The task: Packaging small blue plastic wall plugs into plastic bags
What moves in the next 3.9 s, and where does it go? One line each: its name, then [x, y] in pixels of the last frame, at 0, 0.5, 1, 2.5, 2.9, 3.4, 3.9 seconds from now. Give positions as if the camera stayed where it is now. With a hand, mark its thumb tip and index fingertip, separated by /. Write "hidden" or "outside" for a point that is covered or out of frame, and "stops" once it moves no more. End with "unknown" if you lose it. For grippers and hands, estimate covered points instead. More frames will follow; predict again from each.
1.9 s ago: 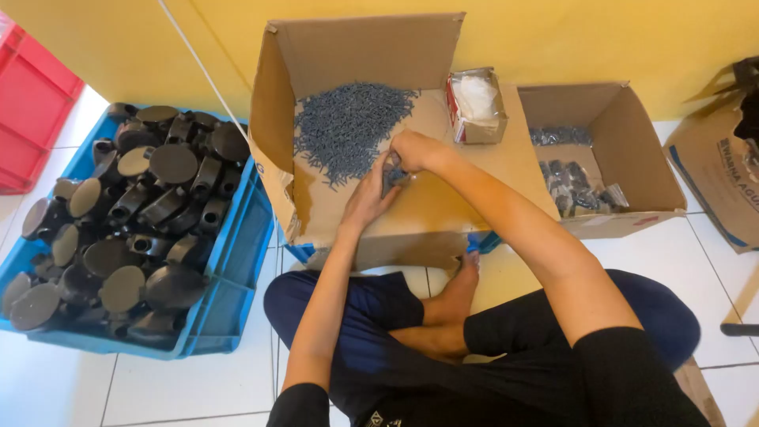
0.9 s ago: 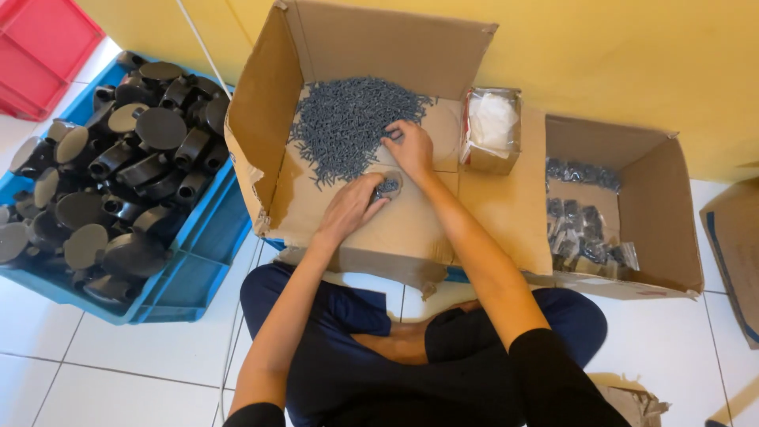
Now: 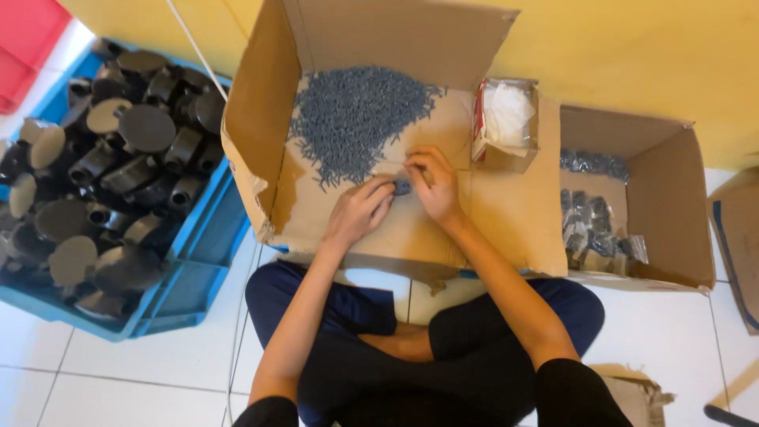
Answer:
left hand: [390, 195]/[396, 192] [387, 195]/[393, 193] [388, 195]/[394, 193] [385, 191]/[391, 188] [382, 190]/[389, 186] [398, 206]/[396, 183] [400, 206]/[395, 173]
right hand: [408, 164]/[407, 162] [410, 187]/[413, 180] [405, 186]/[399, 180] [408, 178]/[401, 182] [426, 174]/[421, 162] [416, 174]/[417, 170] [430, 175]/[425, 172]

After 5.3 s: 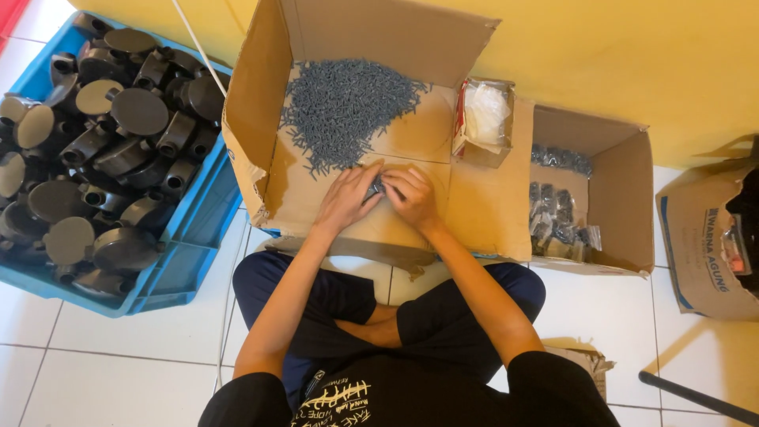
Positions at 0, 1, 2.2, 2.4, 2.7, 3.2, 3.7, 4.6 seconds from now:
torn cardboard box flap: [356, 249] [356, 249] [356, 249] [359, 268] [348, 282] stops
right hand: [382, 181]/[379, 180] [394, 194]/[384, 190] [419, 275]/[446, 269] [402, 277]/[414, 267] [413, 289]/[416, 275] [415, 295]/[423, 272] [416, 308]/[422, 278] [432, 301]/[437, 277]

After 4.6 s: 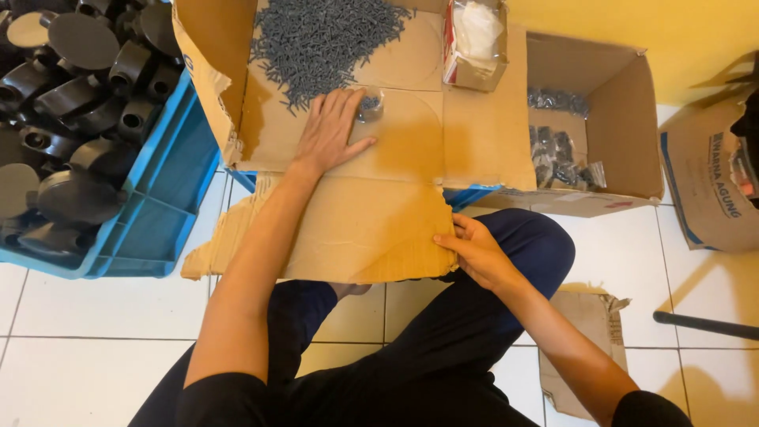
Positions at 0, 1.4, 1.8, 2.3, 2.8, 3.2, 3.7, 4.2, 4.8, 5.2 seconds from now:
left hand: [376, 143]/[364, 91] [363, 118]/[365, 93] [358, 109]/[365, 102] [360, 111]/[363, 104] stops
right hand: [432, 237]/[435, 215] [368, 62]/[365, 45] [365, 61]/[361, 52] [382, 57]/[370, 46] [376, 97]/[374, 92] [372, 97]/[368, 94] [378, 98]/[375, 95] [379, 98]/[375, 97] [380, 102]/[373, 98] [386, 97]/[380, 99]

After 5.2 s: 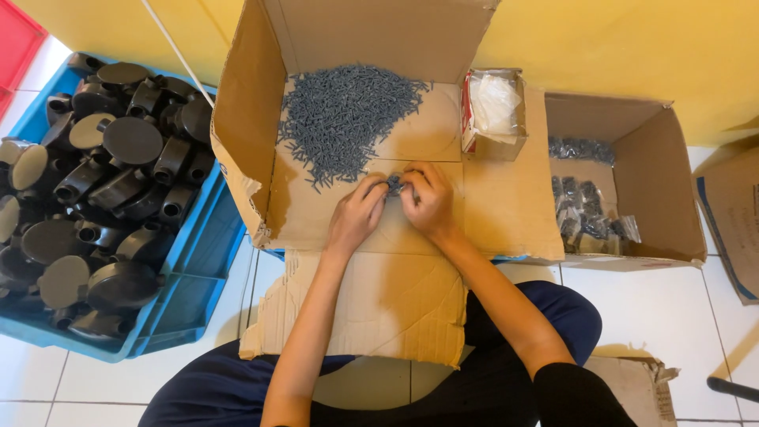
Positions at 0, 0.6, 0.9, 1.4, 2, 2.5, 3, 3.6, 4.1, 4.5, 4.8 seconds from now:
small clear bag of blue wall plugs: [394, 185] [396, 182] [395, 183] [396, 185] [384, 192] stops
left hand: [383, 193]/[389, 191] [382, 192]/[387, 190] [381, 192]/[387, 190] [383, 194]/[388, 192] [389, 203]/[383, 165] [389, 204]/[383, 168] [387, 205]/[381, 165] [386, 206]/[380, 165] [385, 204]/[379, 163] [386, 203]/[381, 166] [385, 195]/[387, 179]
right hand: [409, 179]/[402, 182] [389, 137]/[382, 134] [389, 140]/[387, 139] [393, 142]/[390, 140] [392, 181]/[390, 179] [390, 184]/[389, 180] [390, 187]/[389, 188] [388, 189]/[390, 189] [387, 190]/[390, 193] [387, 188]/[386, 186] [393, 185]/[385, 173]

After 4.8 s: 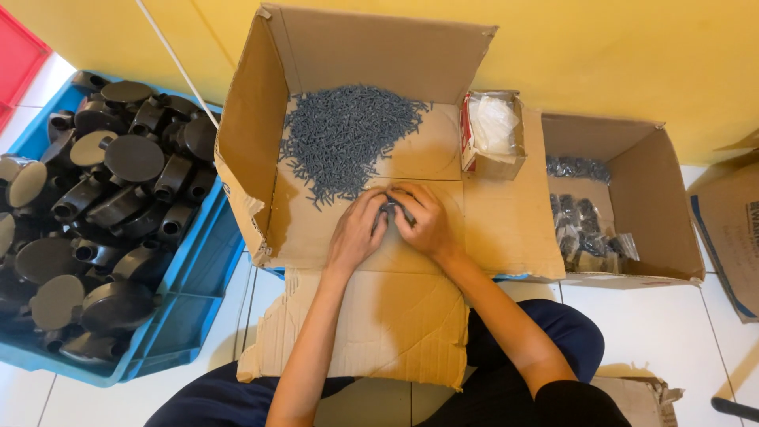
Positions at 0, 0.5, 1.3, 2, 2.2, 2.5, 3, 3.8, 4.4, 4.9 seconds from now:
left hand: [387, 214]/[389, 197] [380, 210]/[390, 203] [385, 210]/[383, 181] [385, 212]/[384, 190] stops
right hand: [395, 203]/[388, 192] [408, 171]/[406, 160] [407, 166]/[405, 162] [397, 192]/[394, 188] [394, 193]/[393, 191] [393, 196]/[390, 192] [388, 202]/[389, 202] [398, 209]/[387, 205] [395, 213]/[385, 209] [394, 213]/[385, 212]

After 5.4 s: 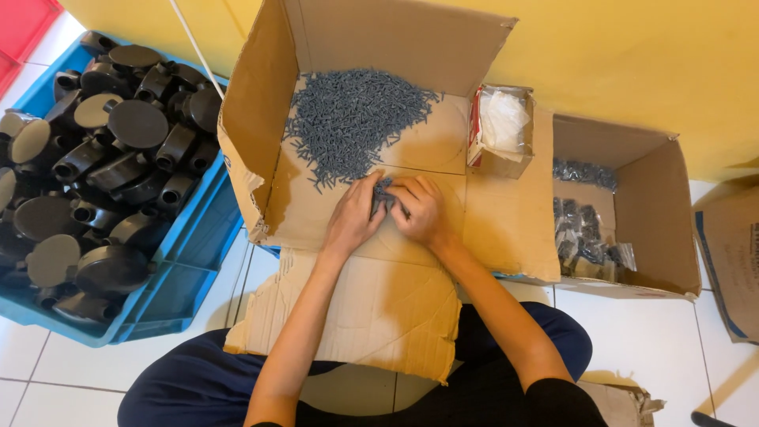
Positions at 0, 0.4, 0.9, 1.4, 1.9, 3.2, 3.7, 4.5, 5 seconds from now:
left hand: [383, 206]/[382, 173] [382, 207]/[380, 174] [381, 206]/[381, 173] [381, 205]/[380, 172] [381, 200]/[384, 176] [380, 198]/[388, 193] [381, 200]/[390, 197] stops
right hand: [396, 198]/[386, 191] [397, 197]/[386, 190] [397, 197]/[385, 189] [399, 193]/[388, 188] [410, 148]/[398, 140] [393, 185]/[393, 184] [392, 187]/[389, 184] [391, 193]/[388, 192] [393, 200]/[388, 198]

